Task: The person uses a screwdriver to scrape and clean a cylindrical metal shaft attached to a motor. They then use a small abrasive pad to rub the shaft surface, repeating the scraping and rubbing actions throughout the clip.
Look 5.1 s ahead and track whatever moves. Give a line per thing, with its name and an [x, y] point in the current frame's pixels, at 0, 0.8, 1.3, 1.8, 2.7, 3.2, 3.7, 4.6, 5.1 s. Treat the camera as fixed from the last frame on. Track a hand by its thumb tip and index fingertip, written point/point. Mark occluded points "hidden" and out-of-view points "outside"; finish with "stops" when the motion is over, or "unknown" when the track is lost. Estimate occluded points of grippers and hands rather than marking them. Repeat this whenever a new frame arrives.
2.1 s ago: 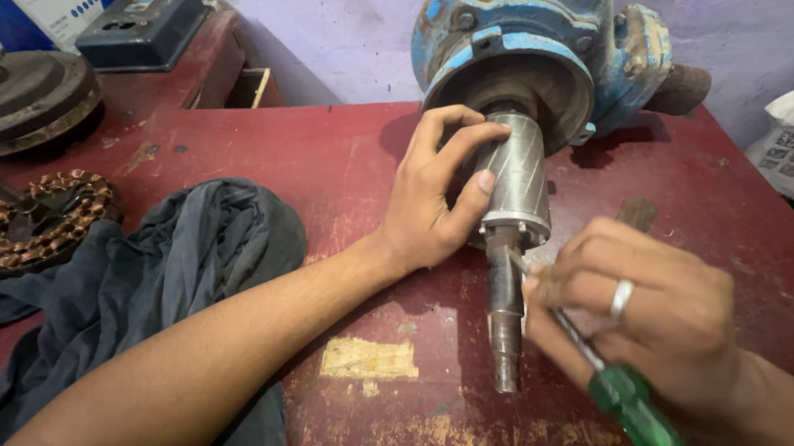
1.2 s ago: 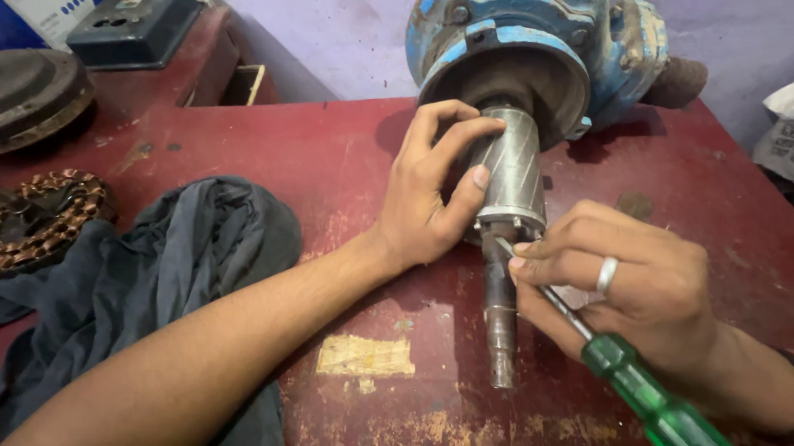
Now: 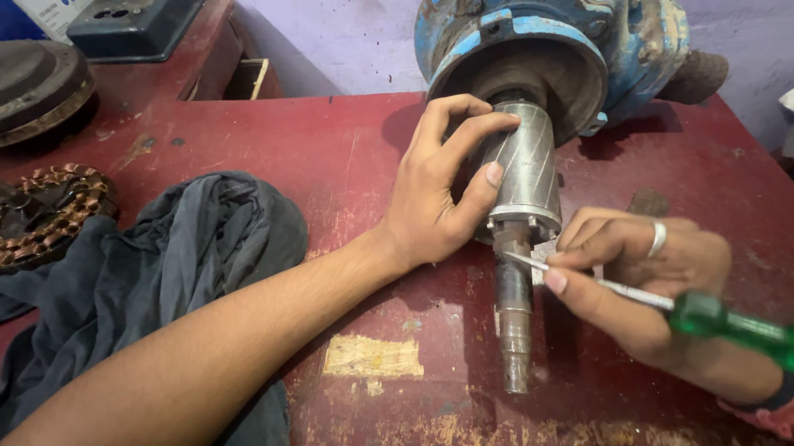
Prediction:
green-handled screwdriver: [689, 311] [693, 252] [691, 227] [700, 236] [696, 248] [671, 295] [742, 281] [734, 377] [724, 372]
metal rotor with shaft: [519, 212] [519, 209] [517, 210] [521, 212] [521, 212] [522, 213] [525, 230] [523, 217] [526, 220]
left hand: [497, 172]/[502, 126] [499, 170]/[503, 127] [498, 174]/[503, 129] [498, 172]/[505, 128] [502, 173]/[506, 129] [500, 173]/[504, 130] [492, 174]/[500, 133] [471, 228]/[487, 265] [517, 277]/[547, 307]
right hand: [563, 263]/[567, 270] [572, 247]/[582, 266] [580, 240]/[587, 247] [575, 239]/[582, 257] [562, 236]/[575, 258] [572, 270]/[579, 284] [656, 238]/[603, 254] [610, 278]/[634, 260] [582, 286]/[592, 258]

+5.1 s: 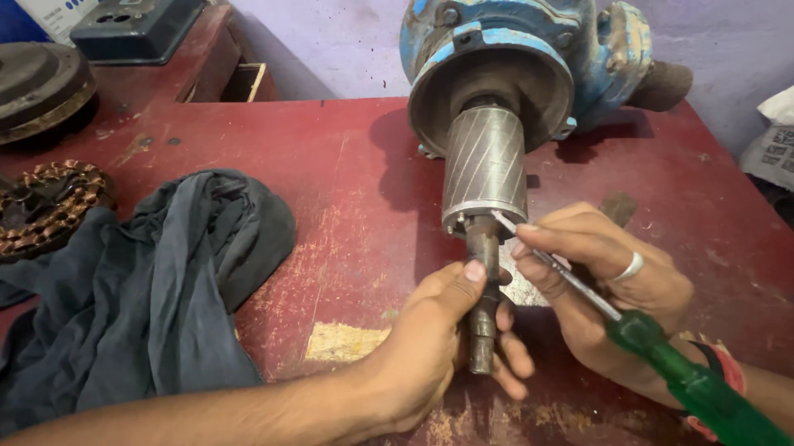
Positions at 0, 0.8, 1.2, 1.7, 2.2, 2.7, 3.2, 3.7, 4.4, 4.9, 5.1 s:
green-handled screwdriver: [629, 328] [590, 359] [607, 358] [599, 328] [602, 337] [603, 351] [621, 320] [610, 316] [624, 311] [613, 308] [624, 307]
left hand: [475, 257]/[502, 286] [477, 262]/[494, 286] [476, 265]/[495, 286] [475, 263]/[494, 281] [477, 267]/[495, 287] [481, 269]/[498, 285] [483, 274]/[496, 290] [482, 270]/[495, 286] [487, 272]/[495, 289] stops
right hand: [522, 260]/[529, 235] [508, 265]/[520, 260] [506, 261]/[518, 263] [511, 254]/[517, 250] [506, 254]/[508, 248] [498, 267]/[504, 262] [517, 241]/[525, 240] [500, 242]/[505, 231] [511, 242]/[517, 231] [499, 242]/[507, 233] [507, 238]/[515, 230]

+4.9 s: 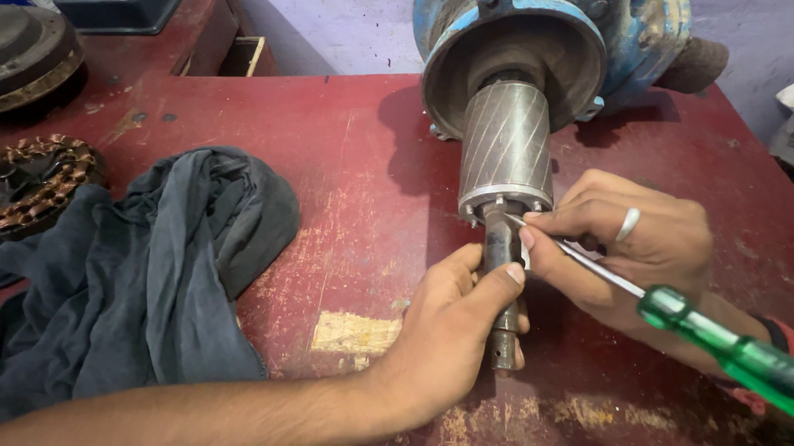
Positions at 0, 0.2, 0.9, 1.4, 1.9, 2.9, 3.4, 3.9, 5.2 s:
green-handled screwdriver: [658, 305] [671, 304] [663, 306] [664, 313] [678, 316] [672, 310] [651, 311] [661, 311] [673, 346]
left hand: [517, 264]/[522, 280] [518, 267]/[523, 281] [521, 264]/[527, 276] [500, 252]/[525, 273] [514, 255]/[521, 278] [522, 260]/[522, 274] [503, 256]/[523, 268] [513, 259]/[524, 269] [512, 257]/[532, 270]
right hand: [527, 231]/[537, 221] [537, 227]/[546, 219] [528, 229]/[541, 223] [533, 239]/[536, 220] [557, 227]/[565, 218] [542, 228]/[553, 222] [537, 242]/[531, 221] [540, 234]/[550, 231] [535, 250]/[542, 242]

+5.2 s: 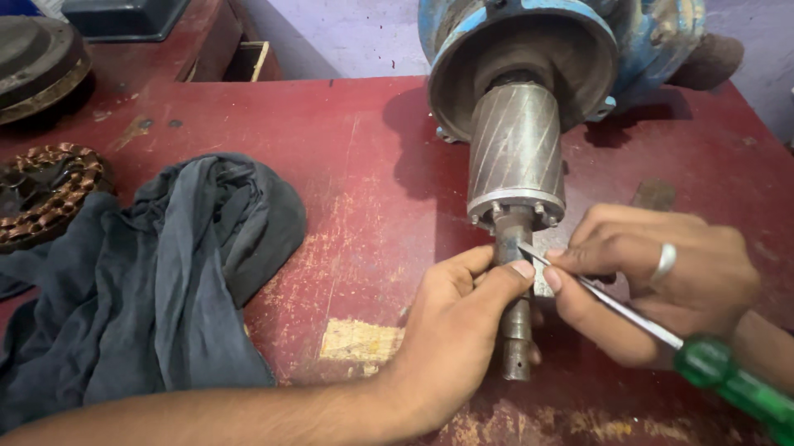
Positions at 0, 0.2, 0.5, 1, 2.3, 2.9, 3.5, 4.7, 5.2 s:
green-handled screwdriver: [696, 357] [685, 316] [682, 318] [691, 295] [699, 311] [702, 319] [705, 365] [700, 363] [699, 402]
left hand: [526, 263]/[546, 276] [517, 263]/[541, 278] [507, 263]/[538, 279] [529, 282]/[508, 235] [535, 290]/[508, 242] [521, 282]/[509, 241] [516, 278]/[510, 238] [516, 281]/[509, 242] [511, 282]/[507, 239]
right hand: [549, 256]/[556, 248] [554, 237]/[559, 227] [549, 242]/[555, 238] [564, 238]/[566, 235] [565, 251]/[570, 252] [566, 244]/[570, 249] [555, 278]/[574, 286] [555, 279]/[566, 285] [558, 304]/[565, 305]

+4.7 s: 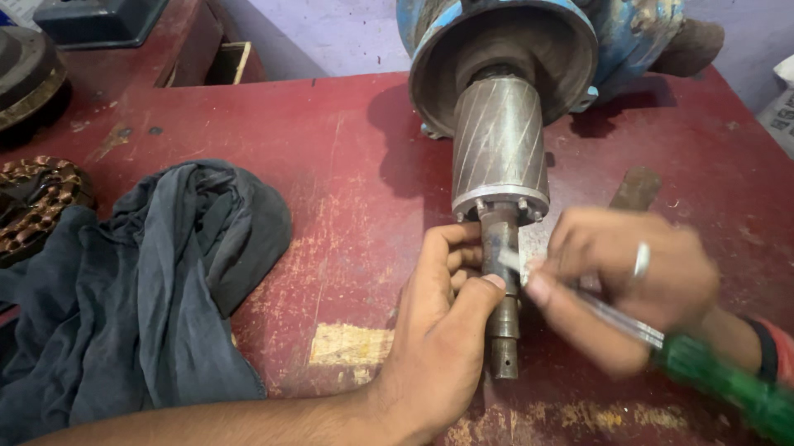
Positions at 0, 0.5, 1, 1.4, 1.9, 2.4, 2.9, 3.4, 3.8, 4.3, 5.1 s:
green-handled screwdriver: [676, 353] [675, 393] [670, 399] [691, 321] [681, 320] [678, 335] [685, 331] [687, 351] [688, 298] [689, 290] [680, 296]
left hand: [495, 278]/[489, 239] [491, 279]/[486, 237] [489, 278]/[487, 235] [487, 282]/[492, 240] [495, 290]/[500, 251] [518, 283]/[528, 261] [527, 290]/[528, 261] [535, 293]/[524, 254] [510, 291]/[518, 264] [520, 293]/[527, 252] [520, 291]/[527, 246]
right hand: [534, 274]/[545, 280] [537, 300]/[543, 301] [539, 293]/[541, 295] [549, 260]/[556, 264] [542, 248]/[548, 255] [540, 265]/[549, 272] [540, 269]/[547, 272] [541, 279]/[555, 283] [553, 242]/[553, 246] [547, 234]/[553, 241] [547, 235]/[549, 240]

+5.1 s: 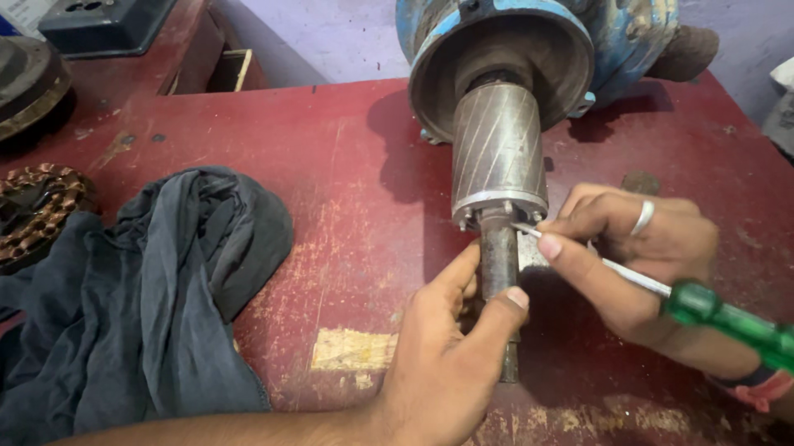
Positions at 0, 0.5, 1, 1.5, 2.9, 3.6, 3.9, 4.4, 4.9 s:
green-handled screwdriver: [685, 301] [686, 302] [692, 310] [688, 325] [678, 341] [681, 305] [679, 318] [677, 316] [679, 309]
left hand: [523, 295]/[529, 250] [509, 294]/[521, 262] [513, 291]/[522, 265] [509, 290]/[523, 267] [511, 287]/[523, 270] [510, 286]/[517, 269] [508, 289]/[517, 272] [510, 284]/[518, 266] [501, 273]/[517, 278]
right hand: [550, 239]/[552, 244] [551, 240]/[551, 246] [555, 247]/[559, 248] [549, 256]/[565, 265] [540, 249]/[556, 258] [546, 239]/[553, 244] [550, 241]/[551, 243] [549, 241]/[547, 244] [545, 238]/[544, 239]

